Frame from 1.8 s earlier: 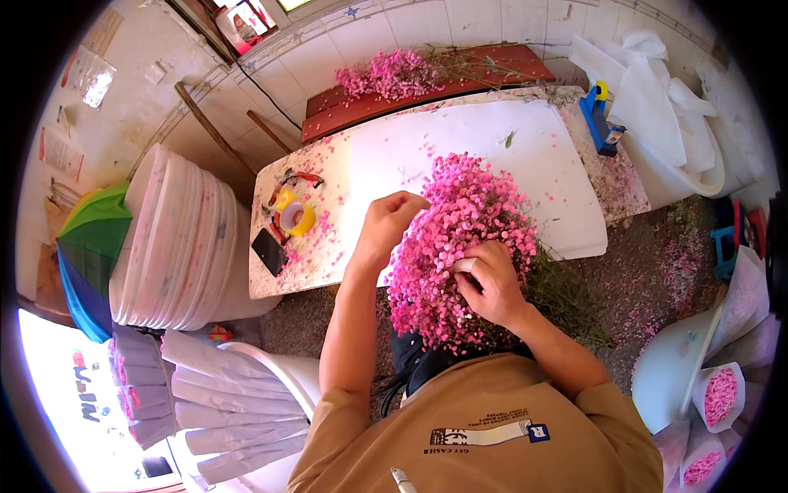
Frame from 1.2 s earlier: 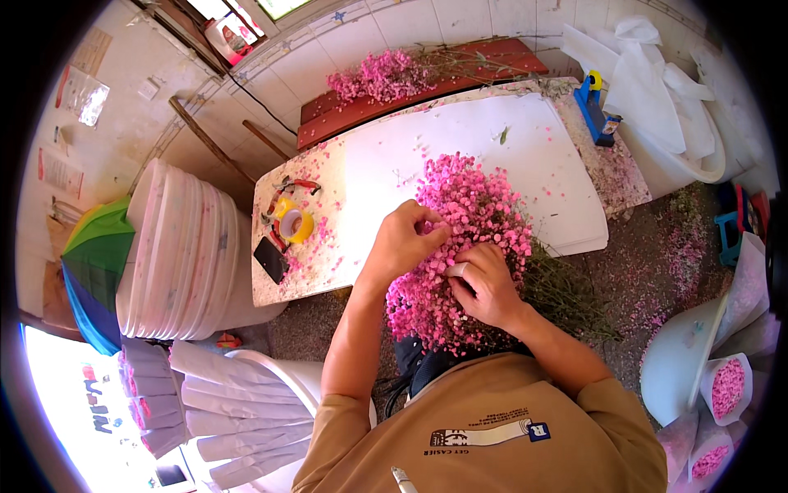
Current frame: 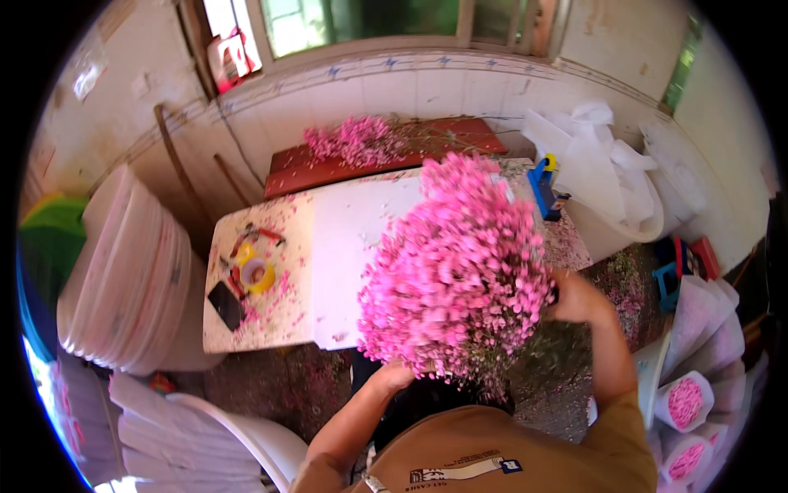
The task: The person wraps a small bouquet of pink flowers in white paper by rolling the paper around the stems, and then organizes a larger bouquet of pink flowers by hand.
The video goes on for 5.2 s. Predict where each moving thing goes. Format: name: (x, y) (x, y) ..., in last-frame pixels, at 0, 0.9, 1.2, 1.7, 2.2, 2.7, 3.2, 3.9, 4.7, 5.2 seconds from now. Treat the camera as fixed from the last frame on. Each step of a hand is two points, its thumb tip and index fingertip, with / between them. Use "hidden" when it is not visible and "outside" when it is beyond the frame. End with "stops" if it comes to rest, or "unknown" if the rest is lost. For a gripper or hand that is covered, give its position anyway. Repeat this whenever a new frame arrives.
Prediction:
large bouquet of pink flowers: (465, 277) (414, 239) (414, 239) (433, 228) (436, 245) (434, 236) (431, 239) (430, 240) (415, 242) (397, 265)
left hand: (439, 366)/(442, 335) (425, 327)/(427, 311) (469, 256)/(478, 247) (512, 218)/(510, 218) (529, 219)/(521, 219) (529, 238)/(521, 235) (521, 247)/(518, 248) (549, 246)/(542, 233) (545, 233)/(540, 229) outside
right hand: (535, 322)/(528, 267) (490, 236)/(486, 211) (532, 268)/(528, 260) (558, 250)/(562, 240) (574, 244)/(577, 238) (572, 252)/(578, 238) (551, 247)/(560, 236) (547, 246)/(557, 237) (542, 245)/(553, 231) (552, 244)/(560, 231)

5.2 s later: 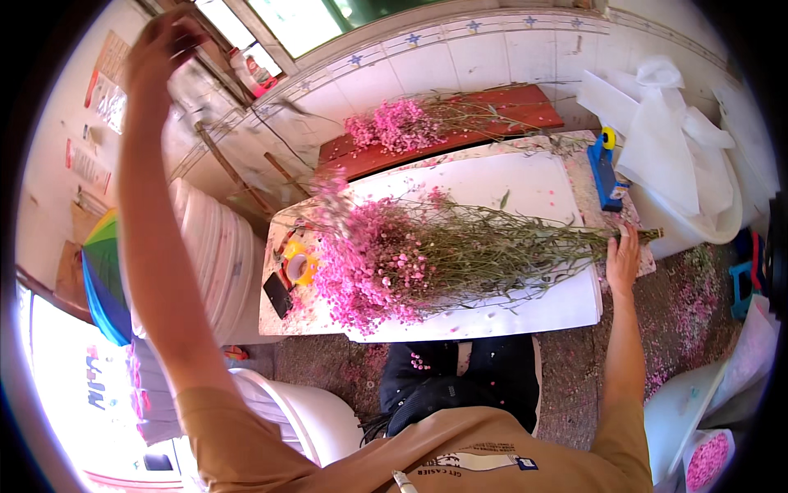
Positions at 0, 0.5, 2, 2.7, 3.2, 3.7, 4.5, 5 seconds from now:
large bouquet of pink flowers: (441, 256) (442, 255) (366, 289) (364, 307) (363, 305) (371, 304) (358, 308) (374, 301)
sprig of pink flowers: (314, 191) (207, 152) hidden hidden hidden hidden hidden hidden
left hand: (176, 13)/(191, 9) (132, 8)/(132, 4) (386, 308)/(402, 292) (379, 314)/(382, 306) (373, 290)/(377, 288) (384, 285)/(387, 289) (359, 318)/(361, 310) (381, 314)/(380, 308)
right hand: (614, 238)/(623, 223) (621, 243)/(629, 226) (383, 239)/(397, 232) (437, 312)/(411, 263) (432, 318)/(405, 267) (424, 324)/(400, 273) stops

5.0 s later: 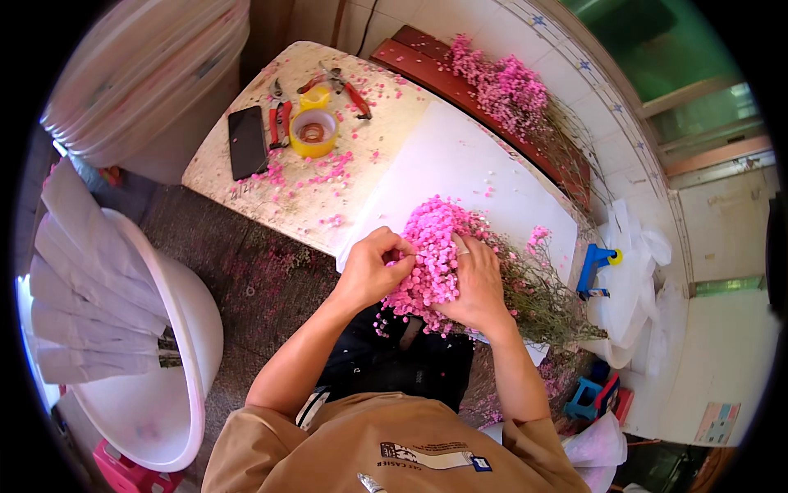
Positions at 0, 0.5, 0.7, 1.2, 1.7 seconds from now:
large bouquet of pink flowers: (474, 269) (488, 277) (506, 283) (492, 278) (485, 260)
left hand: (413, 264)/(412, 254) (411, 237)/(409, 238) (481, 236)/(487, 225) (388, 182)/(391, 175) (415, 337)/(428, 320)
right hand: (437, 298)/(460, 235) (431, 298)/(453, 234) (429, 298)/(447, 244) (432, 289)/(444, 238) (453, 238)/(452, 200)

